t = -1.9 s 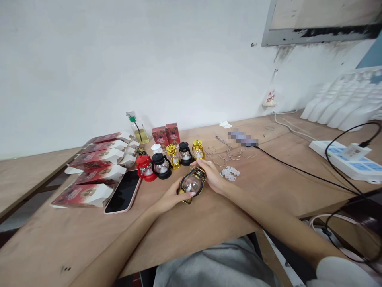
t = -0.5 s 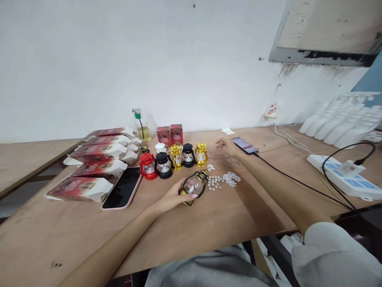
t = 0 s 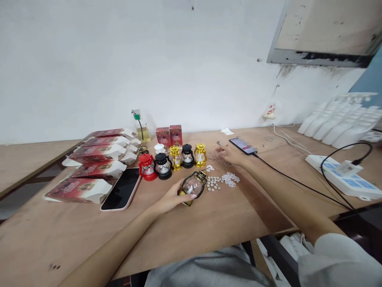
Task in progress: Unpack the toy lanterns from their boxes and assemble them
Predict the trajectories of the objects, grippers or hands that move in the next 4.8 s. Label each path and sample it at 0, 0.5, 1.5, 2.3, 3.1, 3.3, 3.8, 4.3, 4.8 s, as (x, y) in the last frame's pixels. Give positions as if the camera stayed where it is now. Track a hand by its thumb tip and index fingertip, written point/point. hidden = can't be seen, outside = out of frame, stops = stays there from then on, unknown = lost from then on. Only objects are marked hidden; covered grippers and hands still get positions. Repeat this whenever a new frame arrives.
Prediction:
bronze toy lantern: (193, 187) (190, 176) (180, 175) (178, 174) (179, 174) (178, 173) (178, 172) (179, 173) (182, 173)
left hand: (196, 196)/(195, 181) (189, 185)/(189, 176) (186, 182)/(186, 177) (183, 177)/(186, 171) (188, 180)/(187, 175) (187, 178)/(186, 174) (184, 176)/(184, 174) (186, 178)/(186, 177) (186, 174)/(190, 177)
right hand: (217, 155)/(215, 152) (178, 203)/(173, 194) (189, 187)/(197, 189) (192, 182)/(194, 182) (193, 184)/(194, 183) (196, 181)/(196, 181) (190, 184)/(191, 185) (194, 178)/(193, 182) (195, 174)/(193, 177)

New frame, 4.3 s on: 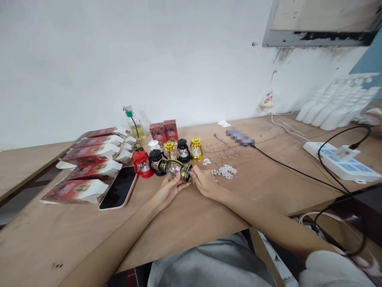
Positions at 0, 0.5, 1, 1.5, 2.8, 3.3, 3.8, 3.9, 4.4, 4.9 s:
left hand: (181, 173)/(182, 172) (182, 169)/(187, 172) (181, 167)/(186, 170) (181, 168)/(182, 171) (180, 170)/(185, 169) (181, 170)/(186, 169) stops
right hand: (190, 173)/(190, 177) (191, 169)/(190, 172) (193, 167)/(191, 172) (200, 158)/(202, 163) (188, 182)/(190, 171) (187, 190)/(188, 178) (187, 185)/(188, 175) (186, 185)/(187, 174) stops

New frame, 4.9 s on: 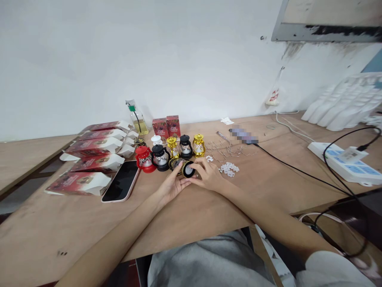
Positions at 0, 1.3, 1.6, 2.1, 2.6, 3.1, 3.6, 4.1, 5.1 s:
left hand: (183, 163)/(190, 166) (184, 166)/(190, 168) (184, 166)/(190, 168) (184, 165)/(189, 168) (185, 164)/(189, 168) (184, 165)/(189, 168) (184, 166)/(189, 164) (186, 169)/(190, 166) (189, 172)/(190, 168)
right hand: (188, 179)/(190, 167) (192, 170)/(192, 170) (193, 170)/(191, 170) (192, 168)/(190, 169) (192, 167)/(191, 169) (192, 170)/(191, 169) (193, 167)/(195, 162) (192, 170)/(192, 166) (192, 173)/(193, 168)

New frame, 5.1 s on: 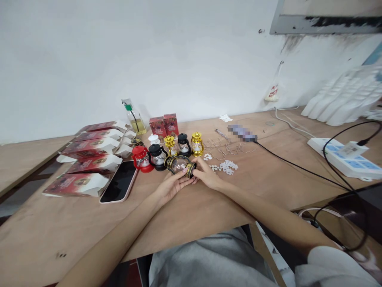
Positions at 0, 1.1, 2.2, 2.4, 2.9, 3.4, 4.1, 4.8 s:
right hand: (191, 172)/(191, 167) (190, 169)/(191, 165) (188, 171)/(192, 166) (188, 169)/(192, 167) (191, 167)/(192, 167) (199, 162)/(196, 163) (225, 150)/(225, 148) (191, 170)/(189, 163)

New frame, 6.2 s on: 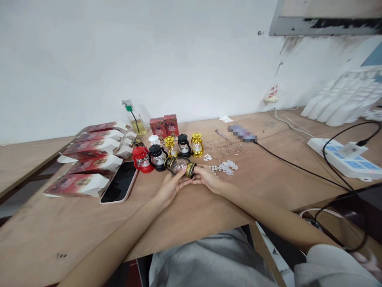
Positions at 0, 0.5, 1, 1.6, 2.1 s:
left hand: (186, 168)/(188, 167) (186, 167)/(187, 166) (191, 170)/(187, 164) (191, 172)/(184, 164) (192, 175)/(184, 165)
right hand: (190, 170)/(189, 171) (195, 173)/(193, 171) (196, 169)/(192, 167) (211, 154)/(208, 154) (211, 154)/(208, 155)

